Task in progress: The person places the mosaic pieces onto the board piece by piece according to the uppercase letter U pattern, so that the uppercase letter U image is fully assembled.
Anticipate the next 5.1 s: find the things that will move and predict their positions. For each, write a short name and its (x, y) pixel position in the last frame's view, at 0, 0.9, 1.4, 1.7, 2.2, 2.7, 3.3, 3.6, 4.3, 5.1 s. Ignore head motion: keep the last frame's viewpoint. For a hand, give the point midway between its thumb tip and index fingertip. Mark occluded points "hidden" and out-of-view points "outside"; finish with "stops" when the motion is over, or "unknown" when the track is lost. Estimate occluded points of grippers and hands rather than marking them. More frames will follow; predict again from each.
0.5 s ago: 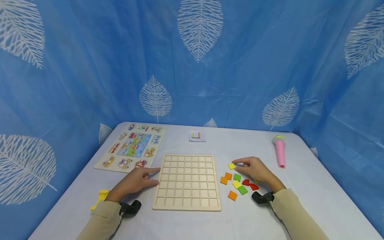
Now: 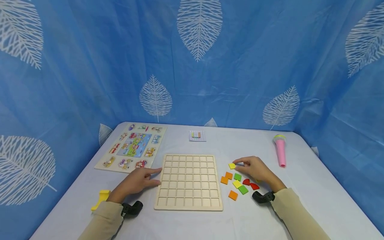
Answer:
yellow square tile: (232, 166) (233, 164) (230, 161) (226, 159) (214, 158) (201, 158) (186, 159) (182, 161) (178, 162) (178, 163)
right hand: (236, 167) (236, 165) (234, 163) (229, 161) (217, 159) (204, 158) (189, 160) (184, 162) (180, 163) (184, 160)

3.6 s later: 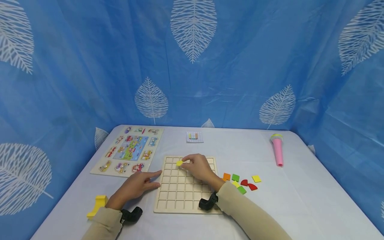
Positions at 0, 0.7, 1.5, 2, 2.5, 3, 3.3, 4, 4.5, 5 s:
yellow square tile: (256, 179) (256, 179) (256, 179) (256, 179) (256, 179) (256, 179) (257, 177) (255, 177) (250, 174) (242, 171)
right hand: (182, 163) (177, 165) (181, 162) (212, 162) (247, 175) (260, 180) (260, 178) (260, 178) (253, 177) (245, 173)

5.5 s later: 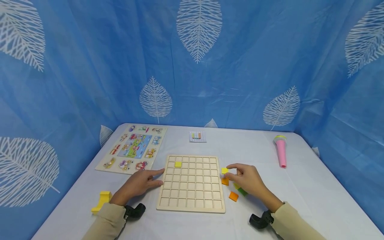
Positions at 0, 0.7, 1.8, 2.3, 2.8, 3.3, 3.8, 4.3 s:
yellow square tile: (225, 171) (198, 176) (177, 170) stops
right hand: (227, 173) (199, 179) (179, 171) (178, 171) (179, 170) (180, 171) (196, 163) (231, 172)

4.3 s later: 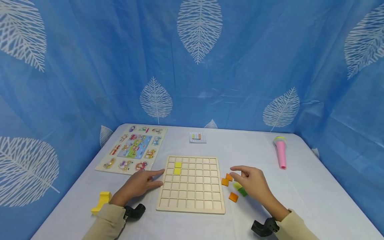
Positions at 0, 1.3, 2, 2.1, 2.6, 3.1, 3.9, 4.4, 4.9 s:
yellow square tile: (237, 185) (237, 185) (237, 184) (237, 184) (232, 182) (219, 177) (184, 180) (177, 179) (176, 178)
right hand: (231, 173) (239, 189) (240, 189) (239, 188) (235, 186) (221, 180) (186, 182) (178, 180) (178, 179)

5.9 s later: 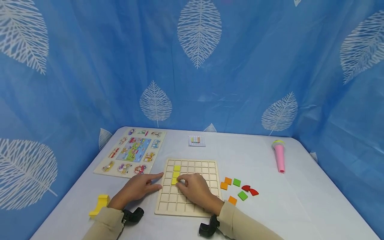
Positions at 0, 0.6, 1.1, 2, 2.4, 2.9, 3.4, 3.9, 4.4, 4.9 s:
red quarter-circle tile: (246, 188) (246, 188) (246, 188) (246, 188) (245, 186) (244, 184) (245, 184) (245, 183) (243, 184) (231, 186)
right hand: (177, 183) (183, 189) (210, 197) (251, 191) (247, 189) (245, 187) (245, 188) (247, 188) (245, 186) (232, 189)

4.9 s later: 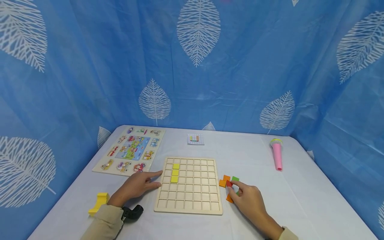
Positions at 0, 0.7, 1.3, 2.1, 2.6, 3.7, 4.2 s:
red quarter-circle tile: (229, 184) (208, 186) (195, 188) (177, 187) (173, 187) stops
right hand: (231, 187) (210, 188) (195, 190) (177, 189) (174, 187) (175, 187) (179, 189)

